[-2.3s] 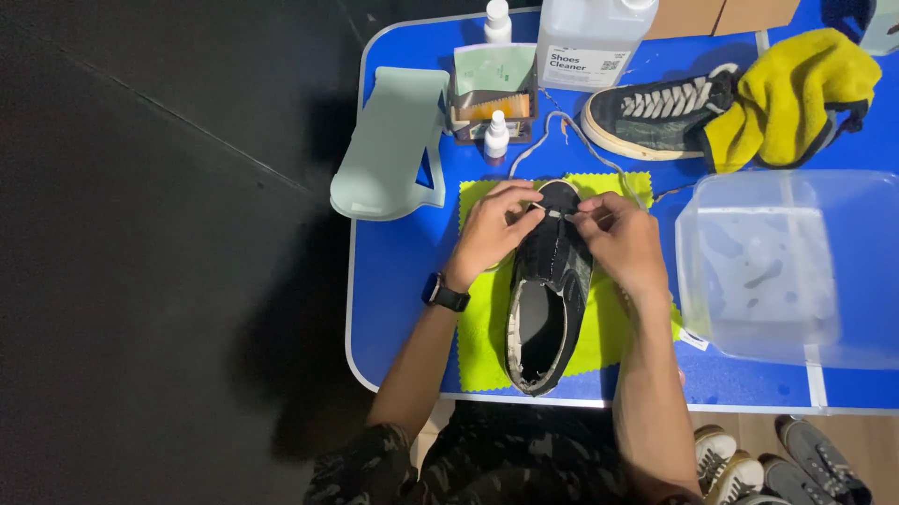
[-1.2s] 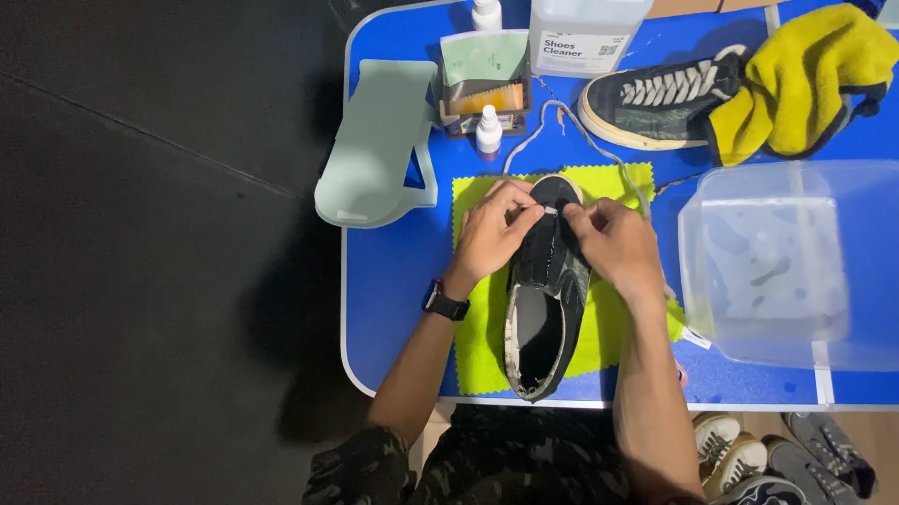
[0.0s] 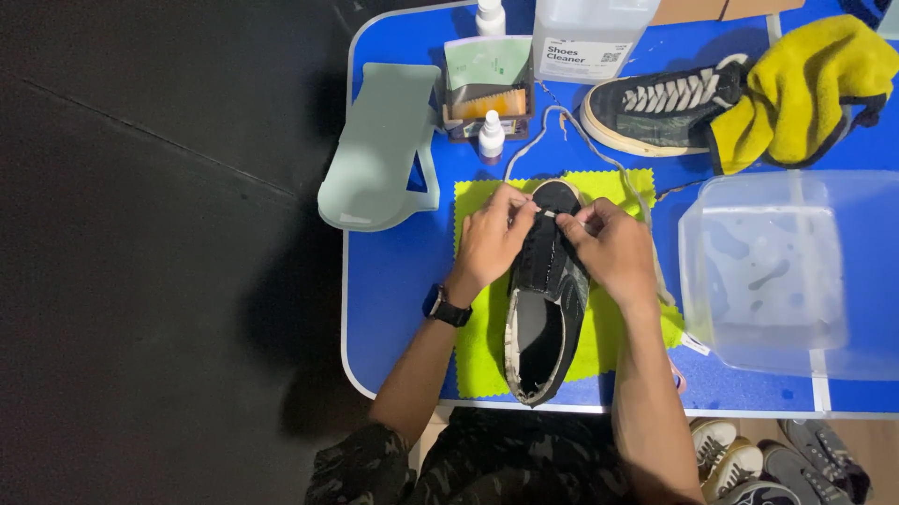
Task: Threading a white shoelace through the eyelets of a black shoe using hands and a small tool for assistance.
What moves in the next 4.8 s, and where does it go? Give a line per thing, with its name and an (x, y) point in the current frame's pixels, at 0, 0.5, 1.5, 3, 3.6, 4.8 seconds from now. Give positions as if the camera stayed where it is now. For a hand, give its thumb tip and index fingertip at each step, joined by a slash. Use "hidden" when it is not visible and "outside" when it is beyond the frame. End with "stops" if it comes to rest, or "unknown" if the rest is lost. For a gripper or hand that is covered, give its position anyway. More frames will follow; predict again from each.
white shoelace: (548, 213) (551, 215) (555, 215) (551, 216) (533, 201) (566, 220)
left hand: (532, 202)/(525, 205) (543, 205)/(532, 208) (545, 209)/(534, 209) (546, 212)/(518, 230) (545, 209)/(528, 208) (539, 207)/(522, 211)
right hand: (560, 218)/(577, 229) (560, 217)/(577, 228) (573, 214)/(584, 225) (564, 215)/(582, 237) (561, 215)/(578, 239) (646, 186)/(629, 224)

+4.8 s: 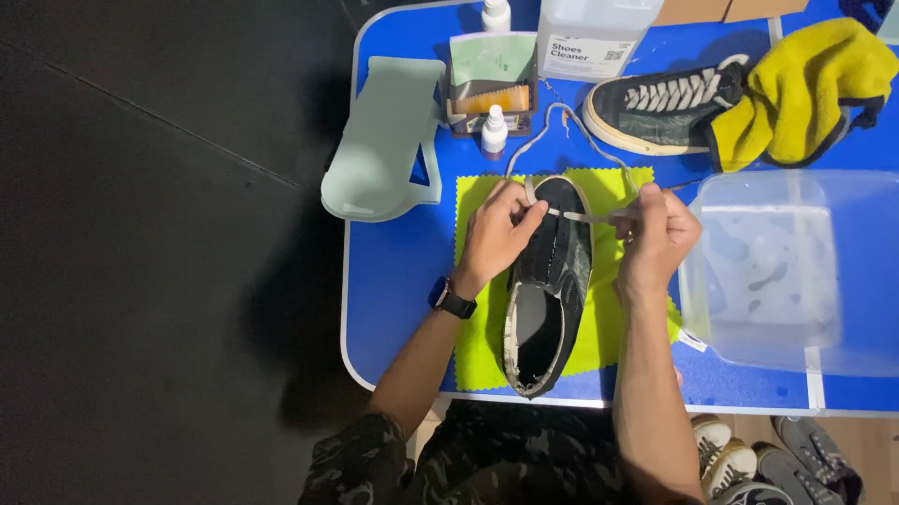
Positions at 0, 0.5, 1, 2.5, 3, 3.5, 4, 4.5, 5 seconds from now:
left hand: (543, 203)/(526, 207) (543, 203)/(527, 209) (547, 203)/(529, 210) (564, 184)/(552, 178) (563, 186)/(551, 183) (556, 197)/(550, 191) (542, 209)/(543, 201) (535, 194)/(538, 190) (529, 191)/(525, 200)
right hand: (651, 183)/(633, 221) (626, 185)/(614, 228) (625, 184)/(615, 234) (545, 241)/(557, 184) (541, 243)/(552, 192) (526, 237)/(547, 201) (516, 261)/(540, 205) (546, 226)/(550, 198) (565, 221)/(557, 198)

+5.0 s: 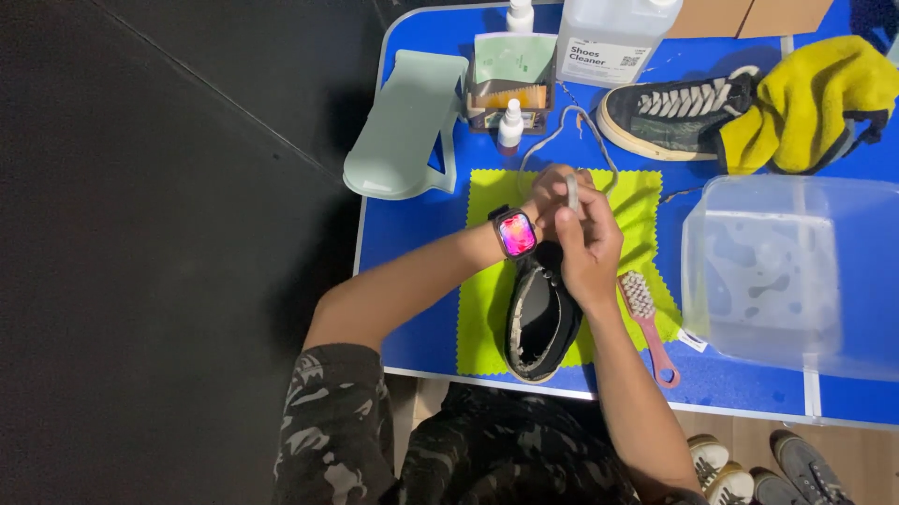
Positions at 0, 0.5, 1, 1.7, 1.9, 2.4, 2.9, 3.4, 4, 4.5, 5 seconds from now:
white shoelace: (572, 195) (578, 209) (574, 207) (576, 206) (576, 206) (539, 189) (538, 192) (542, 189) (540, 192) (536, 187) (534, 187)
left hand: (535, 186)/(531, 195) (550, 197)/(535, 198) (531, 182)/(531, 186) (543, 190)/(532, 191) (554, 198)/(541, 196) (552, 197)/(542, 196) (551, 199)/(540, 197) (554, 199)/(542, 200) (555, 198)/(548, 189) (550, 197)/(538, 197) (543, 192)/(535, 197)
right hand: (565, 205)/(560, 184) (669, 190)/(644, 189) (684, 188)/(653, 206) (670, 188)/(643, 211) (671, 189)/(642, 212) (616, 183)/(665, 157) (571, 212)/(577, 206) (574, 206)/(590, 213) (571, 203)/(588, 215) (569, 206)/(584, 229) (570, 206)/(581, 227)

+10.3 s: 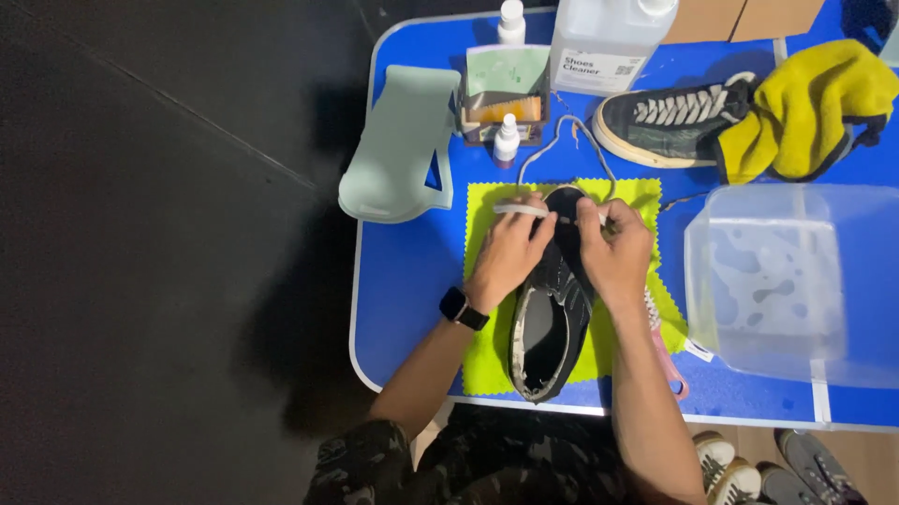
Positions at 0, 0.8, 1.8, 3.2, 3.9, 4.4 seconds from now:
left hand: (556, 216)/(545, 213) (520, 225)/(535, 207) (498, 215)/(510, 171) (546, 208)/(535, 213) (542, 209)/(534, 219) (554, 213)/(542, 216)

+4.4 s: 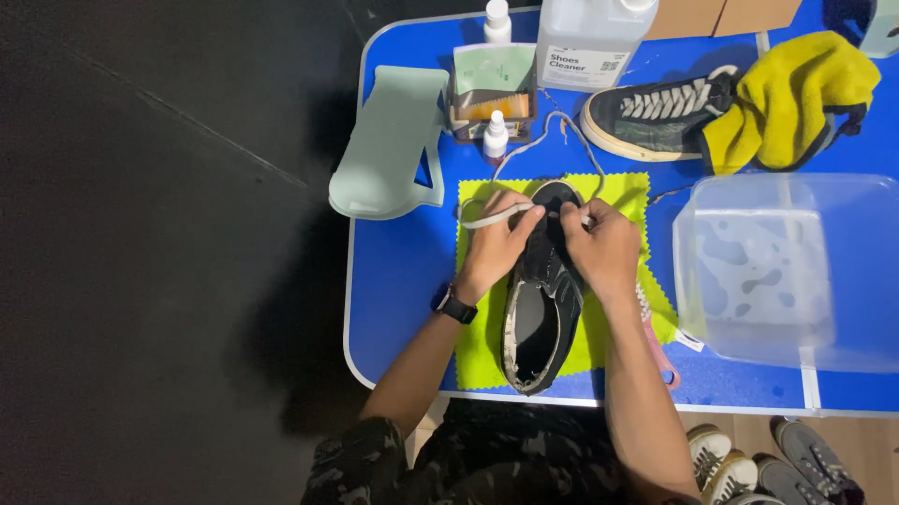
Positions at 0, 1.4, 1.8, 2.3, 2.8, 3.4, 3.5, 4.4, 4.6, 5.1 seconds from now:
left hand: (542, 207)/(530, 211) (542, 206)/(528, 209) (525, 202)/(520, 210) (528, 203)/(522, 211) stops
right hand: (567, 206)/(573, 228) (577, 196)/(576, 240) (573, 199)/(575, 237) (571, 201)/(574, 236) (569, 201)/(576, 235) (567, 203)/(574, 234) (568, 204)/(575, 235) (568, 202)/(574, 236) (565, 204)/(577, 235) (611, 188)/(605, 226)

